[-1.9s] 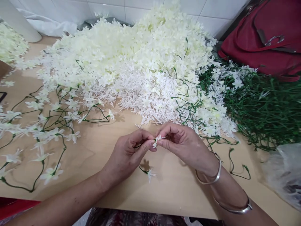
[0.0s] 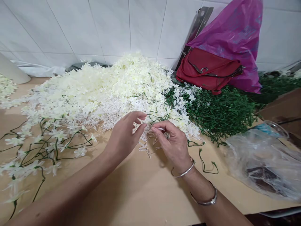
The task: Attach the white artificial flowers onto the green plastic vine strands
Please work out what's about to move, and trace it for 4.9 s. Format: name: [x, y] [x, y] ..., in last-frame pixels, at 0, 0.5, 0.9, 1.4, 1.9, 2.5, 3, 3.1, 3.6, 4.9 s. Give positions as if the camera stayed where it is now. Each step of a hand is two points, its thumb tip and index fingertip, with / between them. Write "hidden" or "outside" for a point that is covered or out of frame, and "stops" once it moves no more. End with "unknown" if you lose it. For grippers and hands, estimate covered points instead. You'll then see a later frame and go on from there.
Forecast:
white artificial flower: hidden hidden hidden [137, 113] [130, 130] [139, 134] [141, 134] [141, 134] [142, 135] [149, 132]
thin white plastic stamen: [158, 129] [157, 126] [154, 125] [153, 126] [145, 131] [142, 134] [141, 136] [142, 136] [143, 137] [152, 132]
left hand: [144, 123]/[145, 118] [140, 116]/[141, 113] [133, 117]/[134, 121] [136, 114]/[139, 115] [131, 129]/[129, 126] [136, 138]/[132, 140] [136, 139]/[137, 145] [136, 140]/[137, 145] [141, 140]/[140, 136] [130, 131]/[130, 128]
right hand: [153, 128]/[152, 131] [159, 125]/[154, 124] [157, 125]/[154, 125] [154, 127]/[151, 127] [147, 133]/[146, 133] [143, 137]/[143, 139] [142, 139]/[143, 141] [142, 139]/[143, 141] [144, 139]/[145, 141] [148, 132]/[151, 134]

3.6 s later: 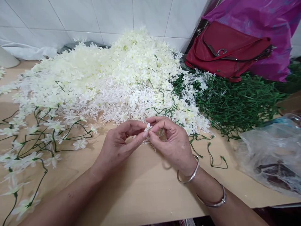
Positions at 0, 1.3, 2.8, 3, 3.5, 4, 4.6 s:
forked green plastic vine strand: hidden [148, 105] [154, 99] [135, 81] [121, 123] [122, 125] [127, 131]
white artificial flower: [148, 128] [156, 124] [161, 122] [159, 123] [153, 127] stops
thin white plastic stamen: [149, 130] [159, 125] hidden hidden hidden hidden hidden
left hand: [146, 133]/[146, 129] [134, 123]/[134, 119] [144, 102]/[145, 105] [136, 101]/[134, 104] [146, 120]/[144, 122] [146, 120]/[144, 123] [149, 125]/[146, 126]
right hand: [149, 132]/[151, 135] [155, 125]/[159, 127] [162, 123]/[162, 124] [160, 124]/[161, 125] [154, 125]/[155, 127] stops

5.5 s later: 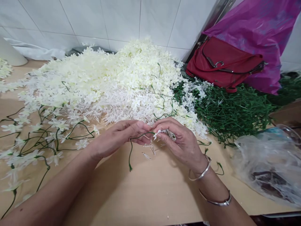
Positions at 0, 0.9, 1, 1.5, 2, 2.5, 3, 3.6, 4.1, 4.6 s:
forked green plastic vine strand: [134, 139] [139, 138] [139, 138] [140, 137] [140, 137] [140, 138] [140, 139] [129, 133] [134, 159] [134, 159]
white artificial flower: [157, 134] [152, 134] [152, 134] [152, 132] [153, 133] [153, 135] [154, 137] [146, 126] [155, 178] [155, 178]
left hand: [146, 125]/[152, 131] [148, 135]/[147, 142] [148, 135]/[147, 143] [148, 134]/[147, 141] [149, 134]/[149, 140] [149, 136]/[151, 141] [150, 137]/[150, 143] [141, 126]/[141, 133] [141, 129]/[144, 129] [137, 120]/[138, 121]
right hand: [157, 131]/[154, 133] [151, 134]/[154, 134] [151, 134]/[154, 134] [151, 132]/[155, 132] [151, 132]/[155, 133] [150, 134]/[154, 136] [150, 135]/[153, 136] [145, 155]/[152, 152] [156, 139]/[155, 140] [151, 138]/[150, 140]

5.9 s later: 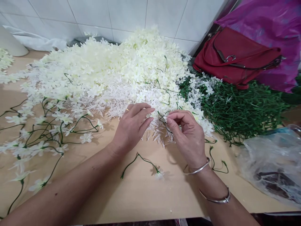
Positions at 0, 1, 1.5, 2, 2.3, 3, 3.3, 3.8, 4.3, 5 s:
forked green plastic vine strand: [138, 154] [138, 154] [138, 154] [138, 154] [138, 154] [138, 154] [138, 154] [138, 154] [136, 155] [131, 134]
white artificial flower: [154, 115] [154, 116] [156, 120] [160, 122] [160, 120] [160, 122] [159, 123] [162, 122] [162, 124] [160, 127]
left hand: [150, 117]/[155, 112] [147, 116]/[148, 117] [154, 119]/[150, 119] [159, 125]/[157, 125] [160, 127]/[158, 127] [155, 124]/[156, 123] [154, 125]/[154, 126] [154, 129]/[154, 132] [129, 160]/[129, 172] [141, 132]/[146, 129]
right hand: [168, 119]/[167, 120] [162, 125]/[166, 127] [160, 125]/[163, 127] [161, 124]/[163, 127] [162, 124]/[163, 127] [161, 124]/[171, 123] [159, 126]/[160, 118] [162, 121]/[165, 121] [162, 123]/[165, 123] [159, 126]/[161, 126]

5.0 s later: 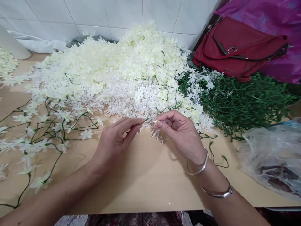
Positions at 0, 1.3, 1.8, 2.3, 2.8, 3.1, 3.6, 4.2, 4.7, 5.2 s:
white artificial flower: [156, 122] [147, 128] [147, 129] [147, 133] [146, 130] [146, 130] [147, 129] [145, 130] stops
left hand: [138, 127]/[142, 124] [142, 131]/[144, 133] [139, 132]/[142, 132] [142, 132]/[143, 134] [142, 130]/[144, 133] [140, 131]/[142, 131] [141, 131]/[144, 133] [141, 131]/[143, 134] [141, 130]/[143, 135] [140, 132]/[141, 136]
right hand: [155, 121]/[158, 121] [147, 131]/[153, 131] [147, 132]/[146, 127] [148, 133]/[148, 135] [145, 131]/[146, 129] [143, 135]/[143, 128] [146, 129]/[148, 129] [145, 131]/[145, 128] [147, 131]/[144, 131] [146, 131]/[145, 135]

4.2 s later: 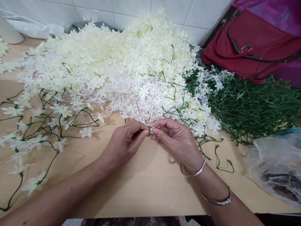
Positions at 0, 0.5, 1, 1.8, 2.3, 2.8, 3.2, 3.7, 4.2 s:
forked green plastic vine strand: [135, 132] [135, 131] [135, 132] [136, 132] [131, 127] [99, 124] [70, 121] stops
white artificial flower: [151, 130] [152, 129] [150, 131] [149, 131] [150, 122] hidden hidden hidden hidden
left hand: [146, 131]/[149, 134] [147, 131]/[149, 136] [145, 132]/[146, 136] [146, 132]/[147, 137] [133, 123]/[140, 121] unknown
right hand: [151, 132]/[151, 128] [153, 132]/[150, 131] [152, 131]/[151, 136] [150, 131]/[150, 135] [164, 119]/[162, 118] [165, 121]/[160, 122] [157, 126]/[154, 127] [175, 115]/[171, 116] [171, 118]/[166, 120]

